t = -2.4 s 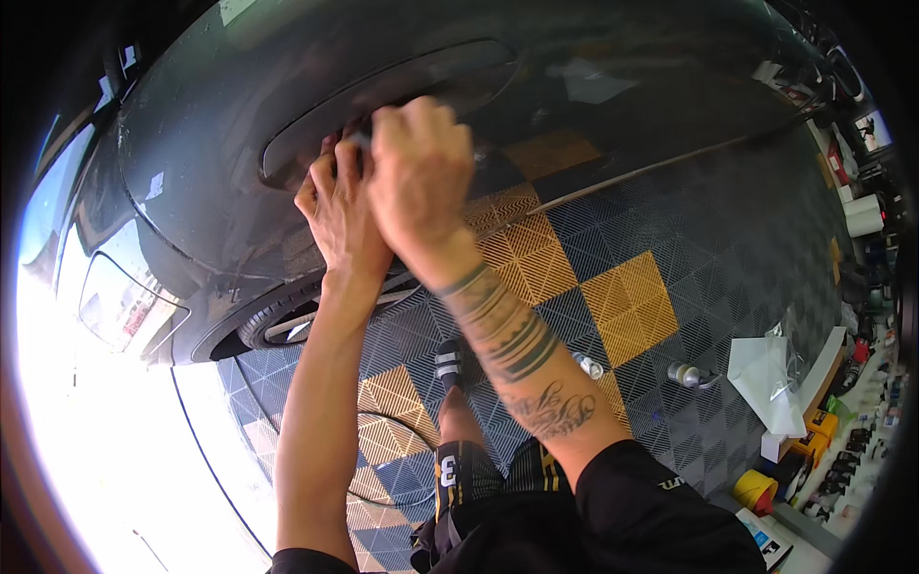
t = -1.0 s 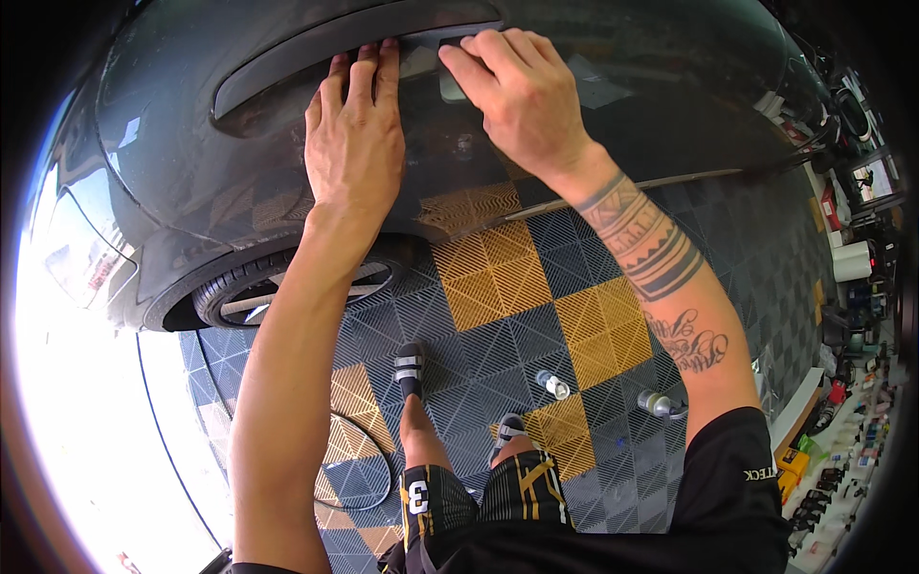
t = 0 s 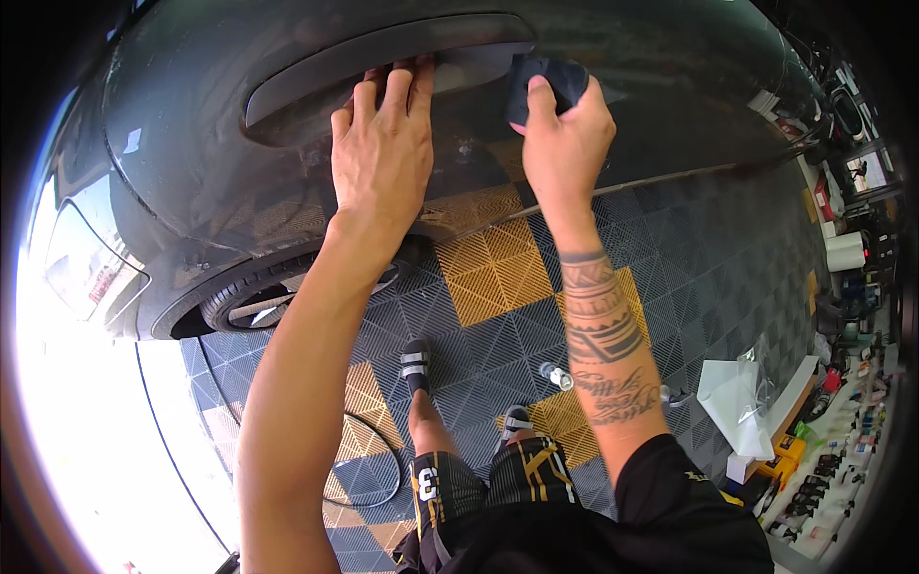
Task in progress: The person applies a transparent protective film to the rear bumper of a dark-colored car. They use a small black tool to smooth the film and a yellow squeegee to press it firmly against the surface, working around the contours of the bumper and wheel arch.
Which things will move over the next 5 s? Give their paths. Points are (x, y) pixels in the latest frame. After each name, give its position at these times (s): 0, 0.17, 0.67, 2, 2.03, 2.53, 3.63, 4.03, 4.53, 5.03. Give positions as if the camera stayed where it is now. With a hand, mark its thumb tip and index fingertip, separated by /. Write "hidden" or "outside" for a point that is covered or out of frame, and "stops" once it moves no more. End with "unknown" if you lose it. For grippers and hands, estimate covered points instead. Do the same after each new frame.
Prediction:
small black squeegee: (543, 86) (470, 74) (480, 85) (423, 80) (422, 77) (397, 106) hidden hidden (211, 254) (317, 160)
left hand: (408, 124)/(421, 59) (400, 129)/(414, 63) (403, 127)/(406, 104) (448, 36)/(538, 95) (444, 38)/(540, 103) (380, 37)/(501, 121) unknown
right hand: (532, 78)/(541, 85) (471, 76)/(480, 88) (468, 85)/(474, 100) (407, 75)/(413, 98) (406, 75)/(411, 98) (389, 100)/(386, 114) (301, 147)/(321, 139) (303, 196)/(295, 177) (243, 245)/(246, 221) (298, 151)/(295, 165)

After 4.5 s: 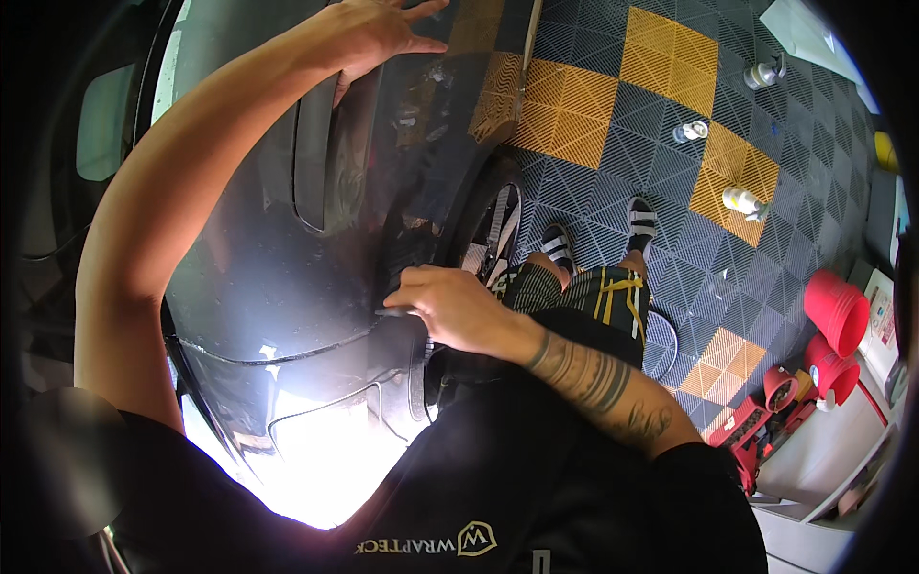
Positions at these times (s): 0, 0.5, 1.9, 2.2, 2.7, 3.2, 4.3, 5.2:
small black squeegee: (393, 311) (379, 188) (356, 134) (412, 194) hidden hidden hidden hidden
white spray bottle with clear base: (691, 132) (691, 132) (691, 132) (691, 132) (691, 132) (691, 132) (465, 137) (450, 133)
left hand: (321, 100)/(431, 51) (331, 94)/(441, 49) (333, 101)/(444, 54) (320, 107)/(429, 46) (343, 106)/(409, 85) (315, 101)/(367, 59) (383, 221)/(318, 227) (354, 204)/(327, 209)
right hand: (405, 283)/(389, 268) (362, 200)/(372, 208) (363, 141)/(384, 151) (431, 229)/(435, 218) (722, 86)/(724, 65) (694, 124)/(692, 115) (457, 170)/(402, 170) (417, 158)/(387, 161)

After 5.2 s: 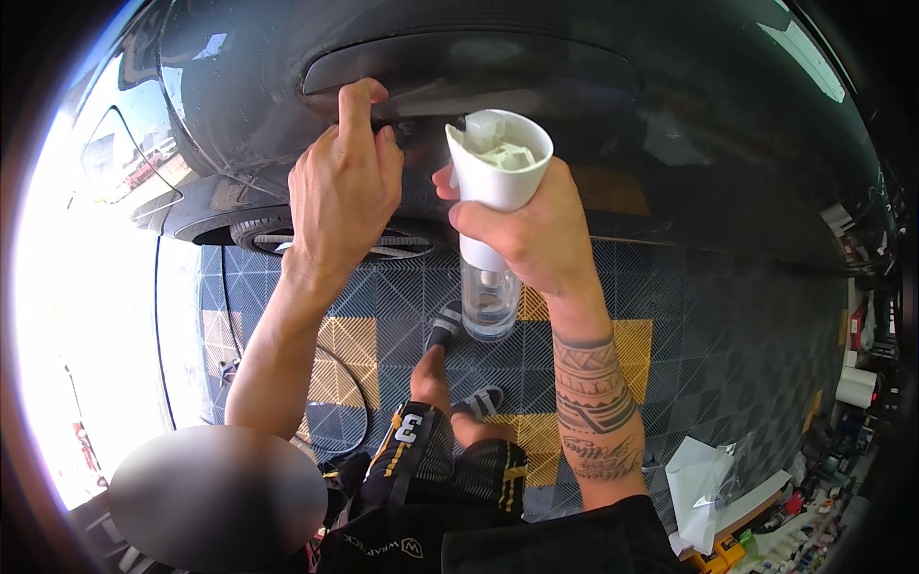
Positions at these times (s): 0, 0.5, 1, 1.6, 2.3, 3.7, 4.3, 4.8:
small black squeegee: hidden hidden hidden hidden hidden (443, 159) (420, 151) (395, 136)
white spray bottle with clear base: (494, 222) (498, 209) (555, 362) (547, 377) (534, 386) stops
left hand: (386, 132)/(376, 96) (395, 151)/(395, 105) (442, 174)/(454, 94) (396, 134)/(463, 78) (374, 169)/(419, 92) (372, 184)/(380, 177) (347, 167)/(388, 113) (380, 108)/(249, 69)
right hand: (459, 215)/(451, 171) (455, 182)/(457, 167) (547, 354)/(557, 347) (540, 372)/(553, 372) (627, 428)/(644, 413) (431, 189)/(422, 172) (433, 151)/(418, 125) (412, 142)/(397, 109)

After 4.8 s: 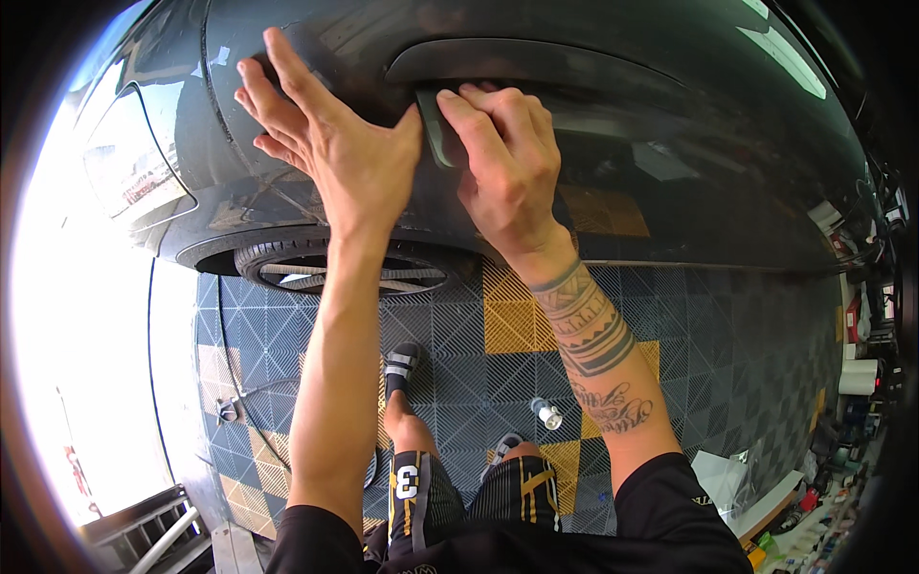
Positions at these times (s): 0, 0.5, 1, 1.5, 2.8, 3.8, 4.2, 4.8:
small black squeegee: (439, 126) (457, 115) (445, 147) (526, 114) (516, 128) (256, 164) (510, 186) (590, 197)
left hand: (415, 101)/(278, 30) (405, 90)/(286, 1) (427, 95)/(292, 1) (426, 100)/outside (430, 174)/(493, 96) (654, 127)/(633, 119) (658, 164)/(615, 127) (666, 181)/(634, 146)
right hand: (456, 136)/(447, 94) (485, 136)/(473, 97) (457, 156)/(468, 119) (542, 119)/(541, 91) (539, 137)/(537, 107) (314, 172)/(325, 120) (521, 194)/(531, 163) (582, 183)/(591, 194)

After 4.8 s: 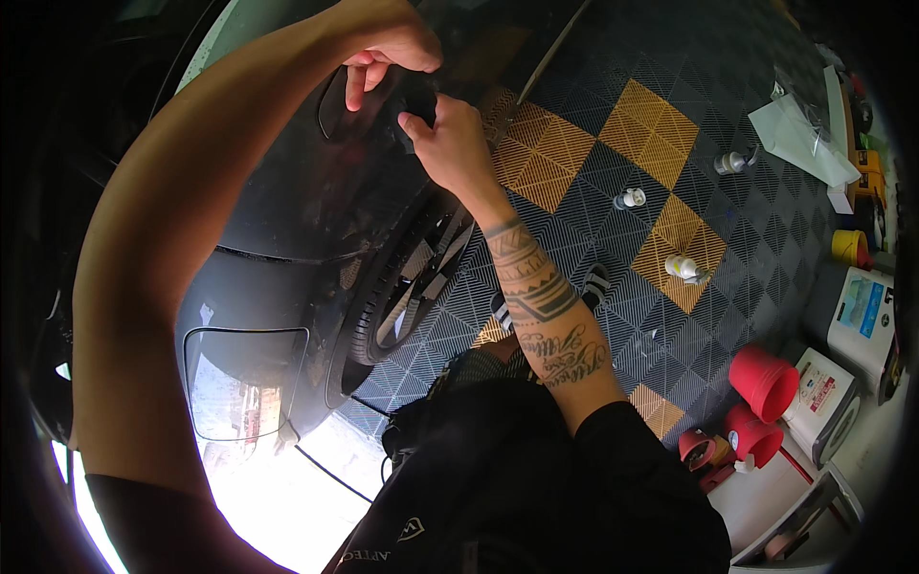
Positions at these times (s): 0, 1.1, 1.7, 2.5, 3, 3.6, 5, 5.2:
small black squeegee: (415, 115) (386, 170) (415, 128) (361, 266) (389, 201) (401, 246) (397, 149) (384, 157)
left hand: (423, 64)/(399, 62) (414, 71)/(374, 82) (407, 70)/(379, 88) (412, 56)/(387, 67) (360, 319)/(363, 302) (399, 274)/(401, 263) (381, 217)/(347, 157) (363, 222)/(340, 156)
right hand: (402, 118)/(415, 112) (390, 162)/(370, 151) (411, 136)/(400, 118) (366, 251)/(352, 244) (384, 217)/(374, 203) (410, 249)/(389, 245) (417, 157)/(374, 154) (400, 162)/(361, 160)

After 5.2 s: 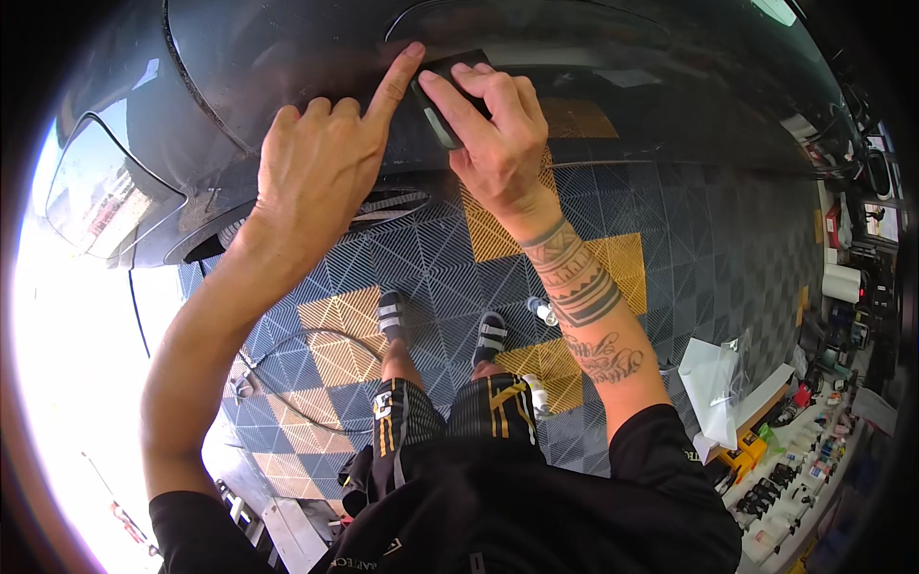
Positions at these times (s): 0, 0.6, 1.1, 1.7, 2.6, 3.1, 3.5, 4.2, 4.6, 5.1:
small black squeegee: (448, 98) (424, 79) (414, 64) (500, 92) (501, 42) (567, 102) (524, 44) (578, 87) (539, 41) (620, 86)
left hand: (353, 130)/(418, 49) (291, 122)/(371, 54) (348, 130)/(392, 78) (379, 112)/(448, 54) (447, 93)/(470, 45) (432, 79)/(473, 25) (454, 87)/(483, 27) (472, 86)/(497, 19) (481, 91)/(514, 18) (505, 89)/(518, 17)
right hand: (451, 117)/(429, 76) (437, 93)/(411, 52) (437, 72)/(420, 49) (513, 97)/(495, 72) (521, 51)/(508, 26) (585, 99)/(574, 83) (550, 54)/(530, 38) (600, 96)/(589, 77) (568, 52)/(550, 32) (623, 90)/(613, 68)

